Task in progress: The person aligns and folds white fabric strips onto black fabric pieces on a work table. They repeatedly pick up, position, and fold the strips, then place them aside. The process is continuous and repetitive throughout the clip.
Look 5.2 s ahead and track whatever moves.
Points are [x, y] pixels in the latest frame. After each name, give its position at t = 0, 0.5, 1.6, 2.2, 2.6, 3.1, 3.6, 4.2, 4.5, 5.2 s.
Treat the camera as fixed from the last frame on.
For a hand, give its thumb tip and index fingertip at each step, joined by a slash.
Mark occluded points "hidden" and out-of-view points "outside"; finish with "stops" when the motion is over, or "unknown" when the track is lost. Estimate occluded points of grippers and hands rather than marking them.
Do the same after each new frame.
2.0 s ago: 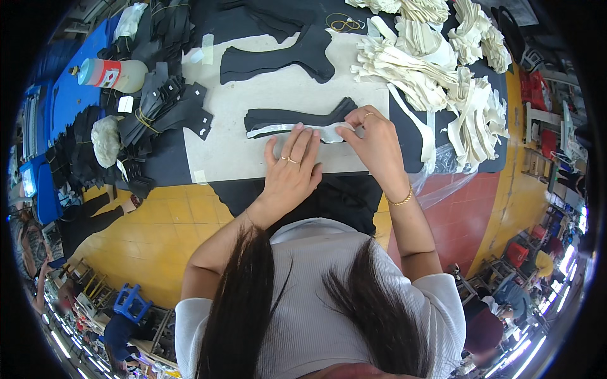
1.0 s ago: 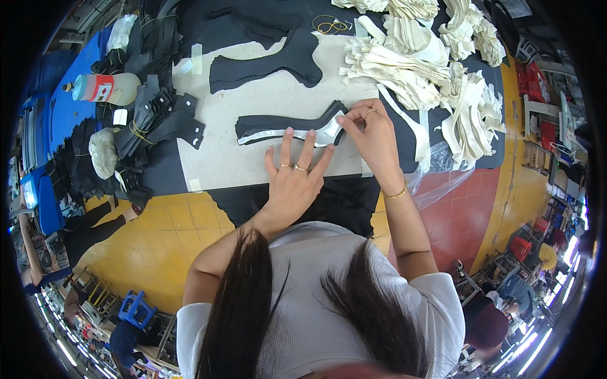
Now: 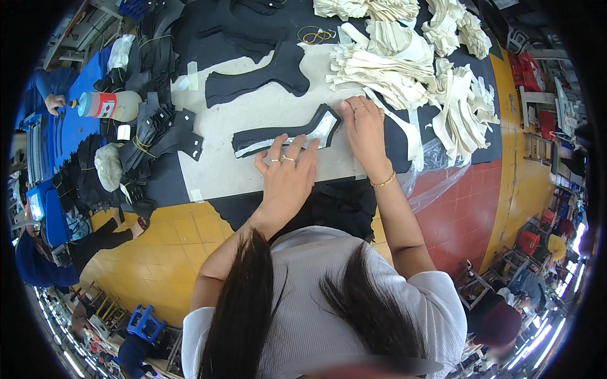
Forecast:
white curved fabric strip: [292, 140] [302, 142] hidden [206, 145] [202, 162] stops
black curved fabric piece: [291, 135] [303, 134] [274, 196] [211, 154] [205, 164] stops
white curved fabric strip: hidden hidden hidden hidden hidden [454, 104] [447, 110] [291, 146] [275, 142] [279, 142]
left hand: [310, 166]/[315, 143] [307, 148]/[305, 135] [268, 171]/[287, 204] [215, 148]/[201, 135] [281, 147]/[279, 131] [282, 152]/[283, 136] [279, 156]/[280, 142] [271, 177]/[267, 159] [273, 180]/[267, 162] [283, 180]/[273, 164]
right hand: [340, 105]/[344, 107] [343, 116]/[339, 111] [296, 157]/[289, 152] [433, 106]/[429, 99] [402, 125]/[402, 121] [443, 120]/[447, 116] [447, 116]/[443, 115] [296, 145]/[297, 146] [275, 140]/[280, 143] [281, 140]/[285, 145]

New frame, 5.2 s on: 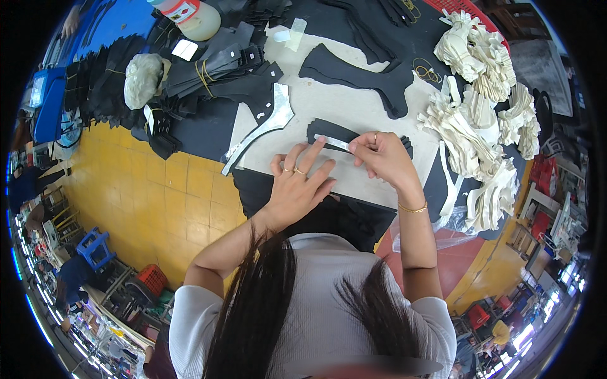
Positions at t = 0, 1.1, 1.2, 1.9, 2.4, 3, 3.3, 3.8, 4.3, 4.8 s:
white curved fabric strip: [345, 146] [351, 152] [355, 154] [360, 156] [370, 157] stops
left hand: [329, 182]/[331, 164] [328, 181]/[326, 153] [329, 180]/[327, 148] [333, 177]/[332, 145] [359, 184]/[368, 156] [357, 183]/[366, 156] [359, 185]/[373, 163] [360, 186]/[377, 169] stops
right hand: [351, 146]/[349, 151] [356, 154]/[358, 156] [362, 158]/[366, 160] [373, 159]/[380, 160] [383, 159]/[394, 149] [391, 163]/[404, 137] [390, 163]/[403, 137] [390, 166]/[408, 132] [400, 160]/[417, 129] [403, 156]/[420, 131]

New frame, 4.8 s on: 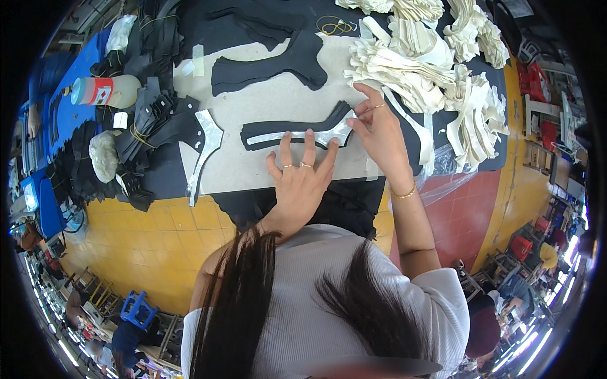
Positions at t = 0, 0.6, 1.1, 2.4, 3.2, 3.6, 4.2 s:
white curved fabric strip: [316, 135] [314, 137] [317, 137] [317, 147] [203, 156] stops
black curved fabric piece: [315, 129] [315, 129] [315, 129] [320, 150] [206, 159] stops
white curved fabric strip: hidden hidden hidden [475, 115] [289, 131] [368, 105] [276, 143]
left hand: [326, 168]/[335, 145] [331, 166]/[337, 139] [340, 173]/[345, 144] [308, 150]/[304, 145] [256, 165]/[251, 150] [249, 153]/[245, 138] [262, 174]/[259, 164]
right hand: [352, 121]/[357, 87] [343, 116]/[350, 105] [346, 119]/[350, 107] [469, 117]/[468, 114] [293, 129]/[294, 131] [362, 103]/[353, 102] [274, 142]/[280, 146]

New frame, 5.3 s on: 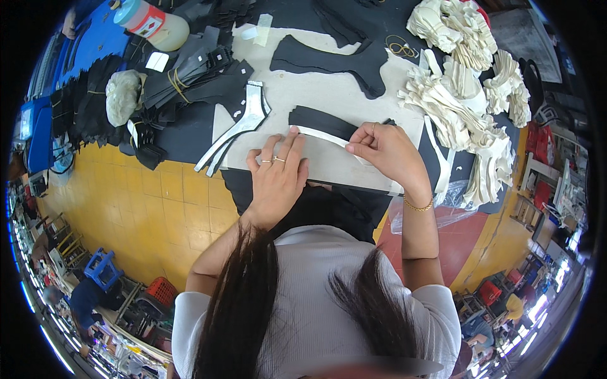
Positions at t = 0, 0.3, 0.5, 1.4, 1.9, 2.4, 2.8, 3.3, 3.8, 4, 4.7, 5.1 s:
white curved fabric strip: [341, 143] [346, 140] [344, 139] [351, 142] [353, 145] [349, 142] [349, 142] [349, 142] [348, 142] [347, 142] [349, 142] [355, 143]
left hand: [302, 163]/[300, 136] [305, 160]/[303, 129] [306, 159]/[307, 131] [338, 164]/[346, 136] [337, 164]/[351, 140] [338, 164]/[356, 143] [339, 164]/[364, 147] [339, 166]/[364, 146] [342, 167]/[370, 151] [342, 169]/[369, 151] [349, 171]/[374, 156] [347, 158]/[353, 134]
right hand: [350, 146]/[355, 145] [357, 140]/[363, 143] [355, 140]/[362, 142] [375, 146]/[390, 116] [374, 149]/[396, 113] [375, 150]/[400, 111] [379, 147]/[409, 110] [385, 141]/[414, 112] [383, 135]/[405, 113] [374, 132]/[396, 117] [378, 130]/[391, 121] [372, 162]/[378, 144]

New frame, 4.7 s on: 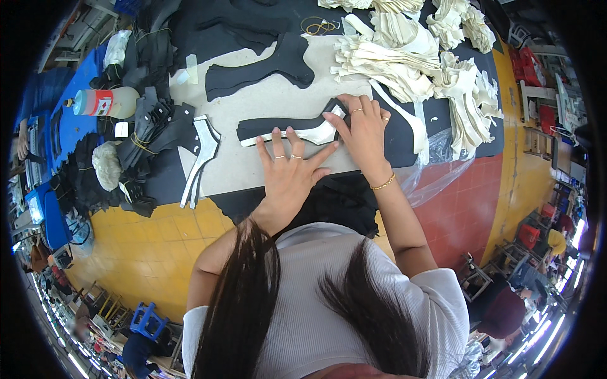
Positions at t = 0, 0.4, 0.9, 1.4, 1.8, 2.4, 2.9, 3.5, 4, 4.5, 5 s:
white curved fabric strip: [307, 135] [310, 135] [312, 137] [329, 140] [322, 152] [201, 156] [198, 162] stops
black curved fabric piece: [305, 127] [305, 127] [312, 126] [323, 133] [326, 155] [205, 158] [202, 164] stops
white curved fabric strip: hidden hidden [321, 132] [366, 127] [425, 113] [320, 168] [306, 151] [306, 141] stops
left hand: [319, 163]/[335, 140] [310, 152]/[305, 127] [311, 146]/[305, 127] [307, 147]/[306, 125] [307, 156]/[310, 140] [208, 174]/[202, 157] [255, 162]/[259, 161] [258, 156]/[259, 161] [259, 154]/[257, 161] [252, 177]/[247, 165] [293, 179]/[284, 151]
right hand: [330, 114]/[341, 99] [333, 146]/[331, 128] [337, 131]/[340, 125] [402, 115]/[406, 109] [444, 115]/[489, 96] [350, 159]/[359, 147] [328, 146]/[330, 141] [327, 135]/[329, 131] [326, 133]/[328, 131] [324, 133]/[326, 131] [328, 136]/[334, 128]

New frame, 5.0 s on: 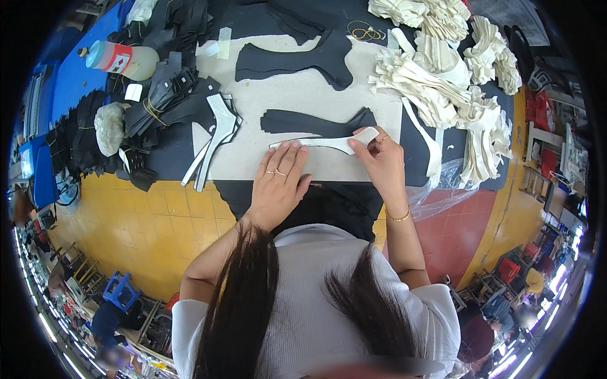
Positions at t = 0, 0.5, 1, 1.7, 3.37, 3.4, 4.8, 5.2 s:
black curved fabric piece: [328, 148] [328, 148] [337, 150] [335, 149] [347, 159] [348, 156] hidden hidden
white curved fabric strip: hidden hidden hidden hidden hidden hidden [418, 166] [413, 203]
left hand: [306, 177]/[305, 148] [315, 173]/[311, 143] [321, 175]/[324, 146] [339, 182]/[343, 150] [328, 156]/[328, 138] [328, 155]/[327, 136] [373, 146]/[368, 146] [383, 168]/[382, 167]
right hand: [351, 141]/[357, 135] [349, 143]/[356, 134] [353, 142]/[365, 127] [361, 129]/[368, 128] [364, 152]/[355, 141] [367, 150]/[358, 140] [444, 196]/[452, 184] [429, 226]/[439, 221]

